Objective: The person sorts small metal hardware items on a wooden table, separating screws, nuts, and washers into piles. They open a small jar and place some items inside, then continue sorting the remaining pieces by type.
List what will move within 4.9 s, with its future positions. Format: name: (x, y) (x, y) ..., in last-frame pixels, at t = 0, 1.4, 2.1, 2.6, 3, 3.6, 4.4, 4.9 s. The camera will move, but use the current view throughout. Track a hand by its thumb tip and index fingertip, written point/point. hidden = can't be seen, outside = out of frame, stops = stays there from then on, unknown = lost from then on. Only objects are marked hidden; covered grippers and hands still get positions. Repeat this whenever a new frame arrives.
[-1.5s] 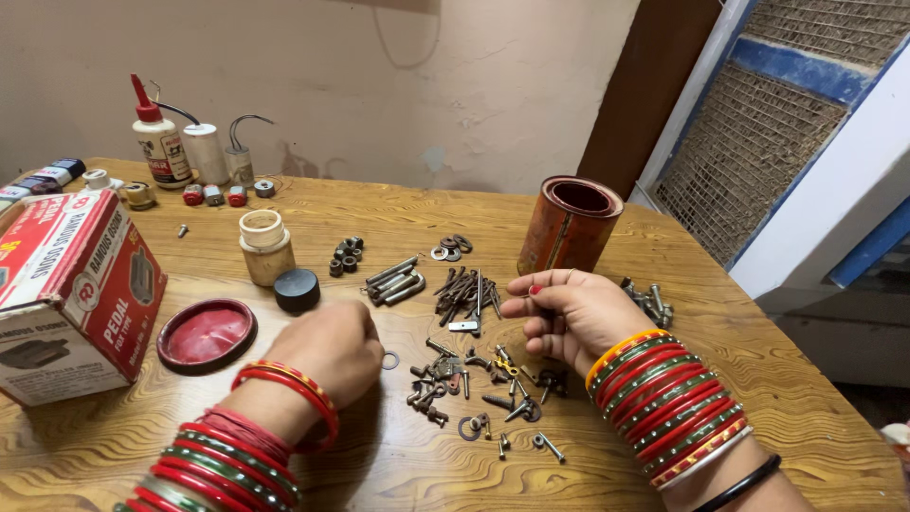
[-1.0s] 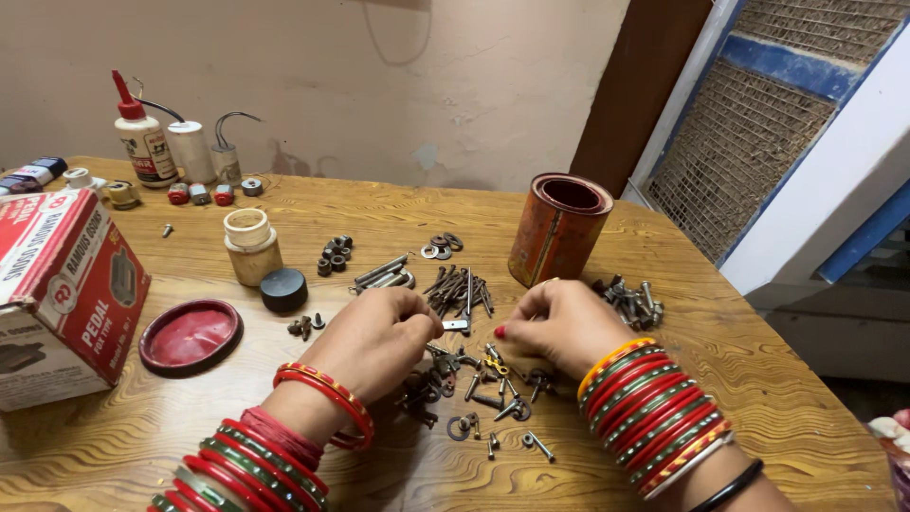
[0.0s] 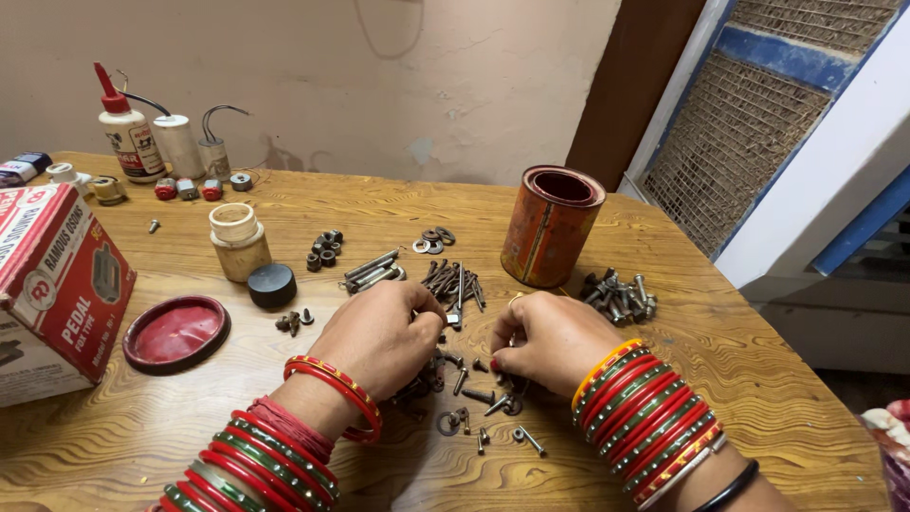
handful of hex nuts: hidden (377, 294) (398, 306) (412, 314) (413, 318) hidden hidden hidden
few small metal nuts: hidden (501, 287) (566, 285) (554, 285) (504, 274) hidden hidden hidden
left hand: (427, 317)/(433, 320) (386, 237)/(405, 263) (523, 436)/(505, 425) (427, 271)/(437, 281) (404, 256)/(428, 273) (324, 278)/(342, 266) (313, 336)/(338, 327) (306, 379)/(321, 357)
right hand: (492, 364)/(500, 359) (527, 238)/(490, 264) (589, 234)/(547, 251) (578, 231)/(532, 253) (525, 210)/(480, 236) (521, 202)/(470, 233) (377, 336)/(373, 316) (346, 416)/(347, 338)

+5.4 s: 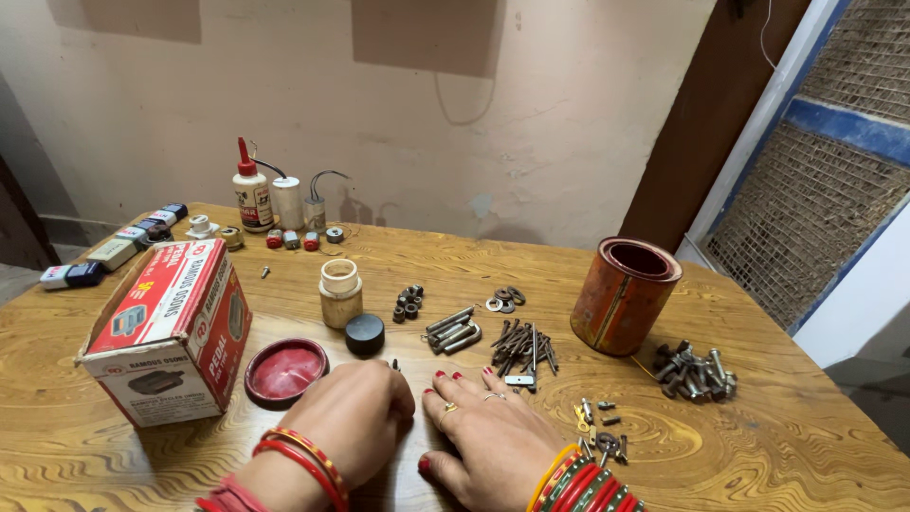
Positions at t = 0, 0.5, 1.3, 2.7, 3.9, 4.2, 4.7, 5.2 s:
bunch of dark screws and bolts: hidden hidden hidden (468, 339) (525, 390) (506, 378) (474, 358) hidden
few small silver screws: hidden hidden hidden hidden (614, 363) (610, 358) (604, 350) (597, 342)
left hand: (391, 417)/(405, 413) (355, 418)/(392, 399) (472, 386)/(469, 382) (503, 352)/(496, 342) (532, 361)/(542, 381) (550, 433)/(542, 426) (497, 324)/(489, 341) (495, 383)/(485, 378)
right hand: (426, 468)/(430, 392) (427, 463)/(432, 390) (547, 408)/(550, 391) (562, 355)/(550, 339) (624, 321)/(595, 334) (579, 358)/(583, 362) (562, 424)/(570, 416) (605, 315)/(594, 329)

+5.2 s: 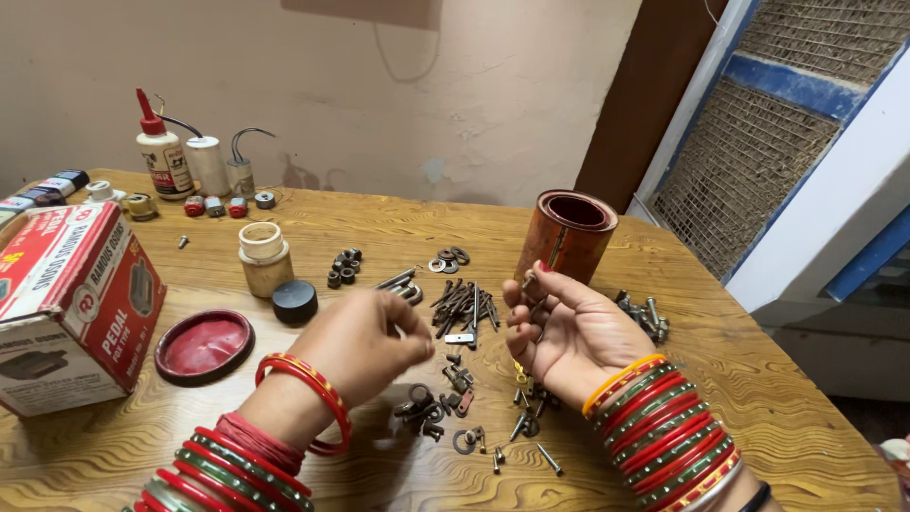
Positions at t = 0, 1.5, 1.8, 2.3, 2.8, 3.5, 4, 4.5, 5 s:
few small silver screws: (533, 299) hidden (527, 314) (528, 329) hidden hidden hidden hidden hidden
left hand: (429, 347)/(420, 343) (389, 290)/(403, 298) (424, 336)/(412, 337) (425, 408)/(415, 394) (409, 379)/(405, 373) (420, 382)/(409, 377) (399, 326)/(391, 345) (401, 341)/(394, 341) (327, 400)/(337, 394)
right hand: (541, 271)/(530, 286) (504, 307)/(502, 315) (530, 269)/(514, 289) (508, 284)/(500, 306) (444, 389)/(445, 377) (452, 394)/(446, 381) (443, 379)/(443, 366) (439, 374)/(442, 361) (418, 413)/(417, 399)

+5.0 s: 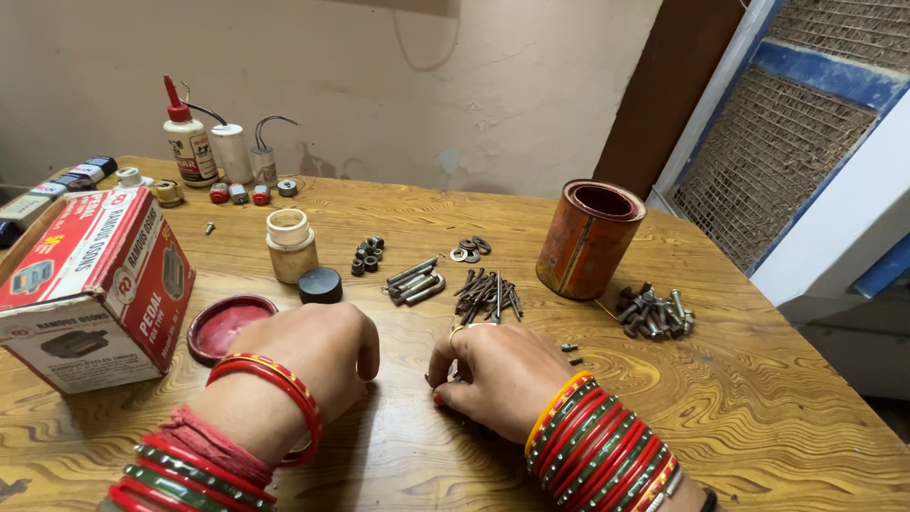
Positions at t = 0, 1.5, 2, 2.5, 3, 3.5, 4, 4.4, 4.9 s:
few small silver screws: hidden hidden (617, 317) (573, 329) (586, 326) hidden hidden hidden hidden
left hand: (350, 384)/(359, 378) (575, 444)/(570, 438) (516, 296)/(522, 326) (446, 245)/(492, 292) (471, 279)/(495, 295) (503, 326)/(509, 317) (525, 359)/(492, 363) (562, 385)/(543, 377) (555, 383)/(525, 389)
right hand: (441, 398)/(439, 385) (561, 337)/(583, 344) (593, 267)/(568, 294) (607, 263)/(542, 297) (586, 278)/(555, 299) (575, 319)/(578, 326) (580, 358)/(589, 362) (581, 352)/(597, 357) (587, 369)/(608, 376)

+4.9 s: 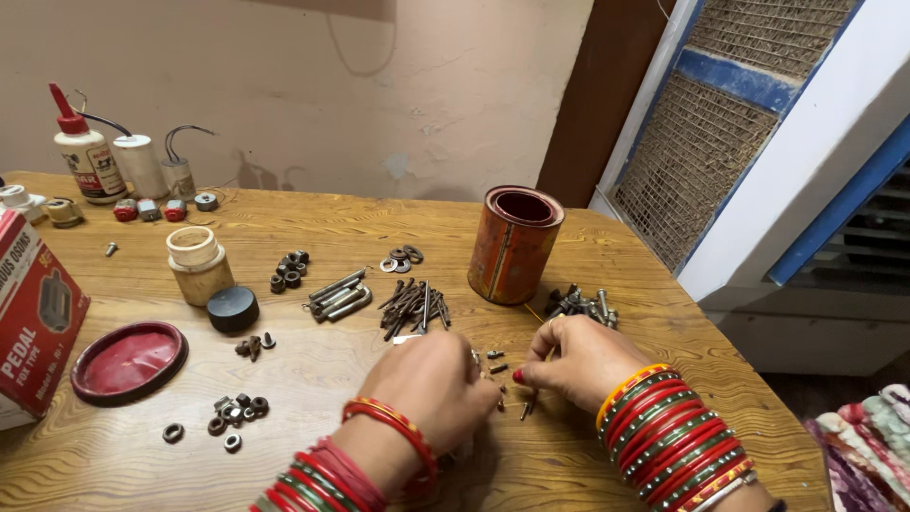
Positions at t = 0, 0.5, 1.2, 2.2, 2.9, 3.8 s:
left hand: (484, 391)/(455, 399) (434, 295)/(448, 310) (499, 376)/(486, 371) (458, 337)/(454, 341) (485, 376)/(475, 380) (388, 334)/(379, 327)
right hand: (518, 373)/(540, 378) (560, 418)/(566, 399) (546, 337)/(554, 345) (523, 268)/(521, 298) (535, 283)/(523, 306) (448, 466)/(463, 449)

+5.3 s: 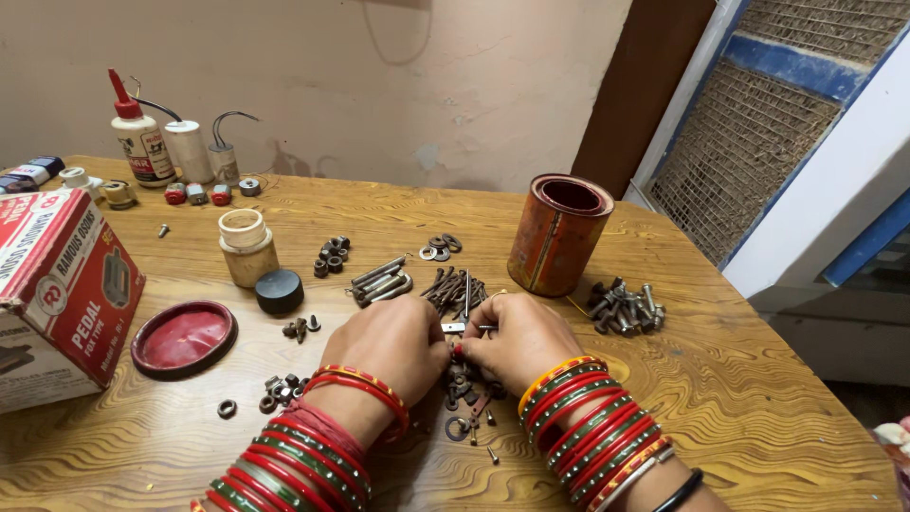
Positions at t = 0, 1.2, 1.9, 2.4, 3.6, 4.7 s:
bunch of dark screws and bolts: hidden (379, 311) hidden hidden hidden (392, 273)
few small silver screws: hidden (533, 311) hidden hidden hidden (566, 294)
left hand: (437, 350)/(429, 349) (405, 278)/(406, 290) (429, 346)/(431, 342) (420, 317)/(415, 312) (445, 347)/(438, 345) (408, 245)/(418, 262)
right hand: (465, 351)/(476, 349) (506, 277)/(506, 291) (489, 349)/(489, 342) (484, 343)/(496, 336) (480, 346)/(491, 347) (560, 252)/(541, 266)

